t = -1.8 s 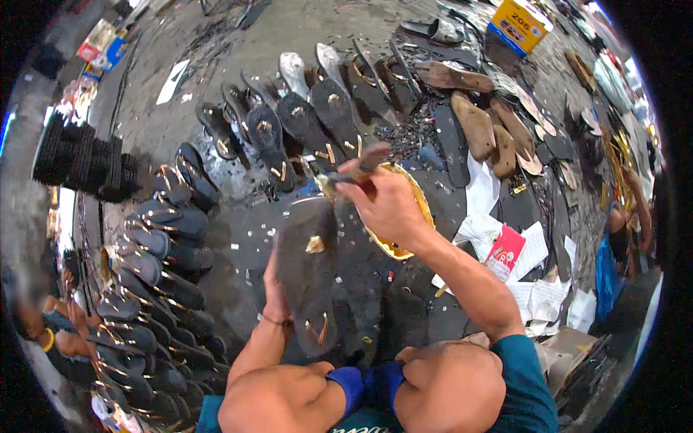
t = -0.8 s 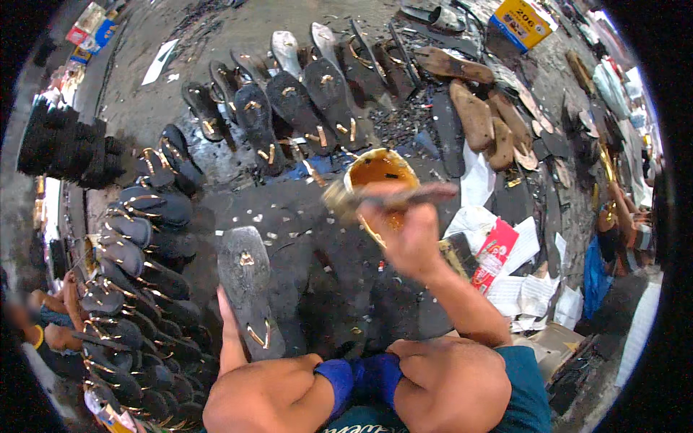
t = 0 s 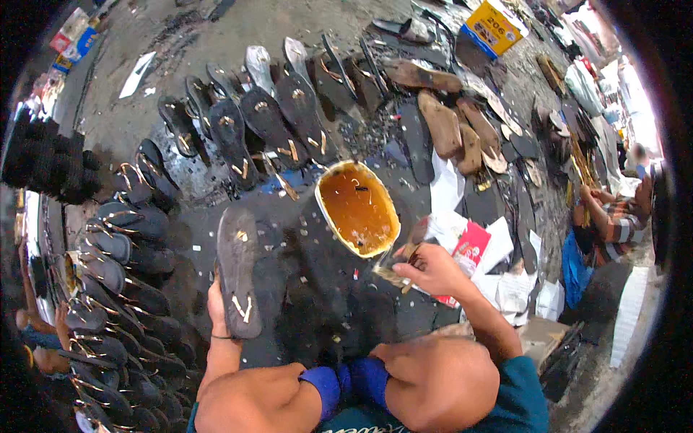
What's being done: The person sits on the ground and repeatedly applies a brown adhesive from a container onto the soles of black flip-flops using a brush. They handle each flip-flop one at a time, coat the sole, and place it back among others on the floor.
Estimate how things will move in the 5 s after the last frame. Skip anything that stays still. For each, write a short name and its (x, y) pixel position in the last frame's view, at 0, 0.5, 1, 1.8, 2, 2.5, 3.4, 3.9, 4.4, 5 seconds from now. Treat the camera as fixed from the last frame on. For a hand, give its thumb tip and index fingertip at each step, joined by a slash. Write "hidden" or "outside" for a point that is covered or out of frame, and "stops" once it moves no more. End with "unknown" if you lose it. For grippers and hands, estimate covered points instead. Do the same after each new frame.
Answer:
wooden-handled glue brush: (403, 254) (298, 298) (282, 339) (340, 256) (347, 245) (405, 232) (400, 261) (273, 276) (274, 241) (292, 296)
black flip-flop with gold straps: (238, 271) (242, 211) (246, 209) (193, 183) (182, 174) (202, 161) stops
black flip-flop with gold straps: hidden hidden hidden hidden hidden hidden (258, 269) (258, 246) (282, 271) (217, 255)
left hand: (219, 272)/(241, 261) (222, 229)/(256, 215) (216, 217)/(243, 208) (183, 197)/(192, 187) (183, 189)/(190, 185) (111, 321)/(103, 313) (288, 300)/(270, 270) (228, 230)/(250, 218) (239, 249)/(262, 238) (180, 246)/(201, 223)
right hand: (394, 268)/(395, 257) (296, 300)/(273, 282) (290, 342)/(263, 336) (325, 269)/(322, 256) (333, 259)/(334, 250) (382, 216)/(400, 201) (399, 272)/(404, 263) (282, 283)/(258, 273) (281, 249)/(270, 231) (289, 321)/(280, 308)

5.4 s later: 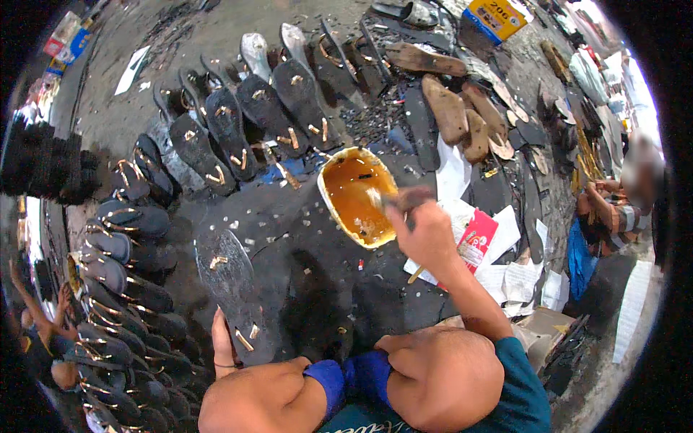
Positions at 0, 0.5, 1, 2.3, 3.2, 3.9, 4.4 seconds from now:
wooden-handled glue brush: (401, 199) (351, 188) (312, 219) (329, 267) hidden (424, 240) (416, 247)
black flip-flop with gold straps: (231, 290) (257, 194) (254, 199) (270, 128) (342, 92) stops
black flip-flop with gold straps: hidden hidden hidden hidden (92, 345) (133, 355) (244, 260)
black flip-flop with gold straps: hidden hidden hidden hidden (94, 330) (144, 341) (269, 263)
left hand: (226, 325)/(241, 314) (240, 201)/(258, 184) (238, 209)/(270, 196) (248, 136)/(272, 124) (123, 340)/(108, 337) (141, 368)/(118, 356) (260, 255)/(242, 234)
right hand: (390, 215)/(398, 202) (336, 202)/(325, 192) (295, 248)/(287, 225) (319, 286)/(309, 267) (388, 196)/(411, 192) (410, 228)/(425, 216) (407, 258)/(417, 249)

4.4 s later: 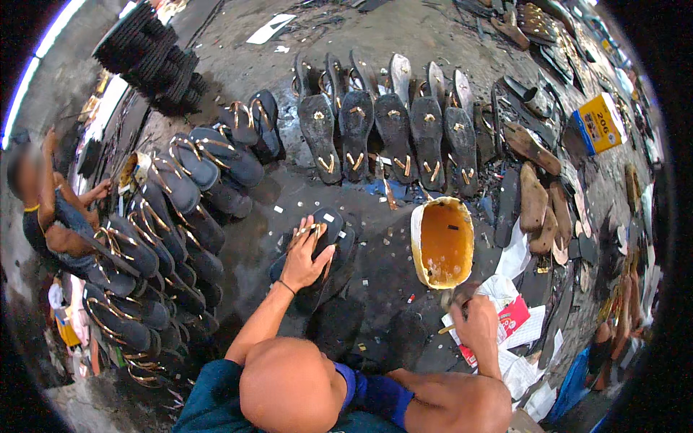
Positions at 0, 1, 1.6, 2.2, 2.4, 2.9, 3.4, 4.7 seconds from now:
wooden-handled glue brush: (463, 303) (374, 264) (365, 301) (458, 300) (477, 249) (412, 260) (416, 221) (470, 242)
black flip-flop with gold straps: (312, 247) (364, 259) (315, 225) (294, 268) (332, 219) (367, 193) (403, 233) (496, 169)
black flip-flop with gold straps: (336, 260) hidden (347, 250) stops
left hand: (331, 250)/(323, 224) (337, 217)/(367, 214) (287, 197)/(321, 185) (271, 257)/(296, 262) (299, 220)/(328, 227) (332, 205)/(365, 215) (367, 217)/(389, 220) (304, 240)/(306, 235)
right hand: (452, 309)/(463, 306) (372, 275)/(371, 254) (356, 308)/(355, 296) (452, 318)/(463, 315) (450, 261)/(449, 244) (395, 267)/(400, 240) (391, 261)/(387, 236) (456, 247)/(464, 239)

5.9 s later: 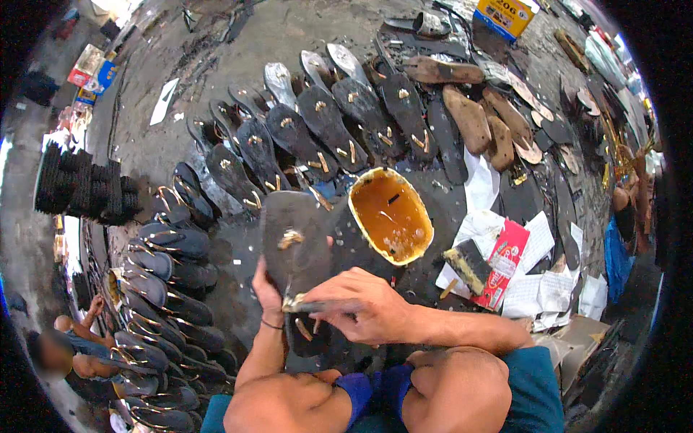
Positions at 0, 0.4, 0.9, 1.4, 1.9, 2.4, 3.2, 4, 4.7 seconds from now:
wooden-handled glue brush: (325, 306) (371, 159) (398, 201) (424, 232) (328, 287) (307, 365) (496, 260) (445, 235) (443, 247)
black flip-flop with gold straps: (298, 265) (296, 277) (292, 303) (285, 245) (258, 224) (283, 220) (429, 112) hidden hidden
black flip-flop with gold straps: hidden hidden hidden hidden hidden hidden hidden (159, 322) (145, 323)
left hand: (262, 249)/(297, 231) (260, 257)/(285, 238) (253, 312)/(273, 303) (270, 245)/(292, 244) (251, 232)/(276, 225) (267, 222)/(293, 207) (428, 121)/(429, 119) (162, 306)/(157, 308) (163, 335)/(147, 328)
right hand: (324, 313)/(312, 303) (350, 182)/(350, 163) (397, 208)/(399, 198) (399, 254)/(393, 240) (331, 303)/(304, 281) (313, 353)/(289, 346) (480, 265)/(480, 259) (428, 240)/(449, 230) (427, 242)/(444, 225)

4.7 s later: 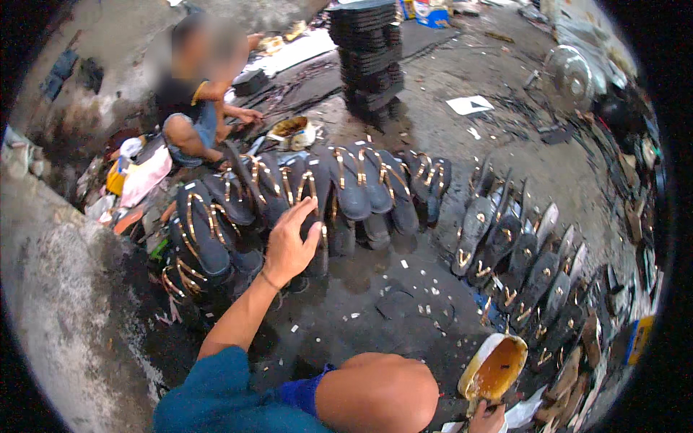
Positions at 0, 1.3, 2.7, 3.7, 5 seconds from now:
wooden-handled glue brush: (482, 411) (493, 394) (519, 379) (543, 337) (527, 379)
black flip-flop with gold straps: (313, 195) (420, 302) (454, 328) (439, 337) (476, 310)
black flip-flop with gold straps: (292, 195) (370, 329) (430, 288) stops
left hand: (309, 219)/(308, 199) (362, 317)/(384, 318) (455, 348)/(467, 321) (450, 305)/(464, 315) (468, 296)/(478, 310)
right hand: (484, 400)/(497, 403) (480, 396)/(491, 395) (505, 376)/(512, 368) (521, 331)/(529, 325) (513, 377)/(514, 365)

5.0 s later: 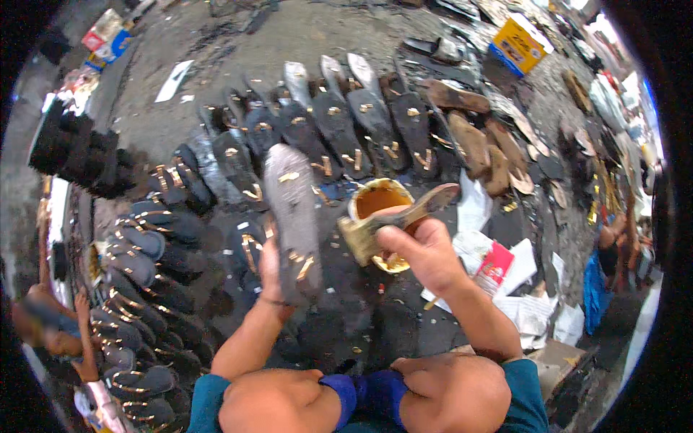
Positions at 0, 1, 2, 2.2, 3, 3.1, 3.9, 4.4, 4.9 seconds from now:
wooden-handled glue brush: (398, 219) (361, 276) (324, 299) (327, 375) (311, 315) (299, 371) (412, 244) (405, 239) (418, 219)
black flip-flop with gold straps: (293, 222) (265, 205) (323, 217) (300, 212) (309, 213) (305, 215) (282, 189) (229, 148) (208, 117)
left hand: (271, 224)/(297, 219) (241, 206)/(269, 199) (276, 214)/(331, 213) (269, 205)/(312, 198) (279, 218)/(318, 211) (270, 210)/(310, 204) (295, 219)/(274, 201) (214, 154)/(226, 142) (270, 248)/(260, 253)
right hand: (377, 239)/(368, 225) (331, 305)/(309, 283) (324, 299)/(301, 282) (318, 338)/(295, 328) (321, 297)/(295, 285) (312, 348)/(287, 341) (377, 263)/(378, 241) (386, 251)/(387, 238) (410, 227)/(413, 218)

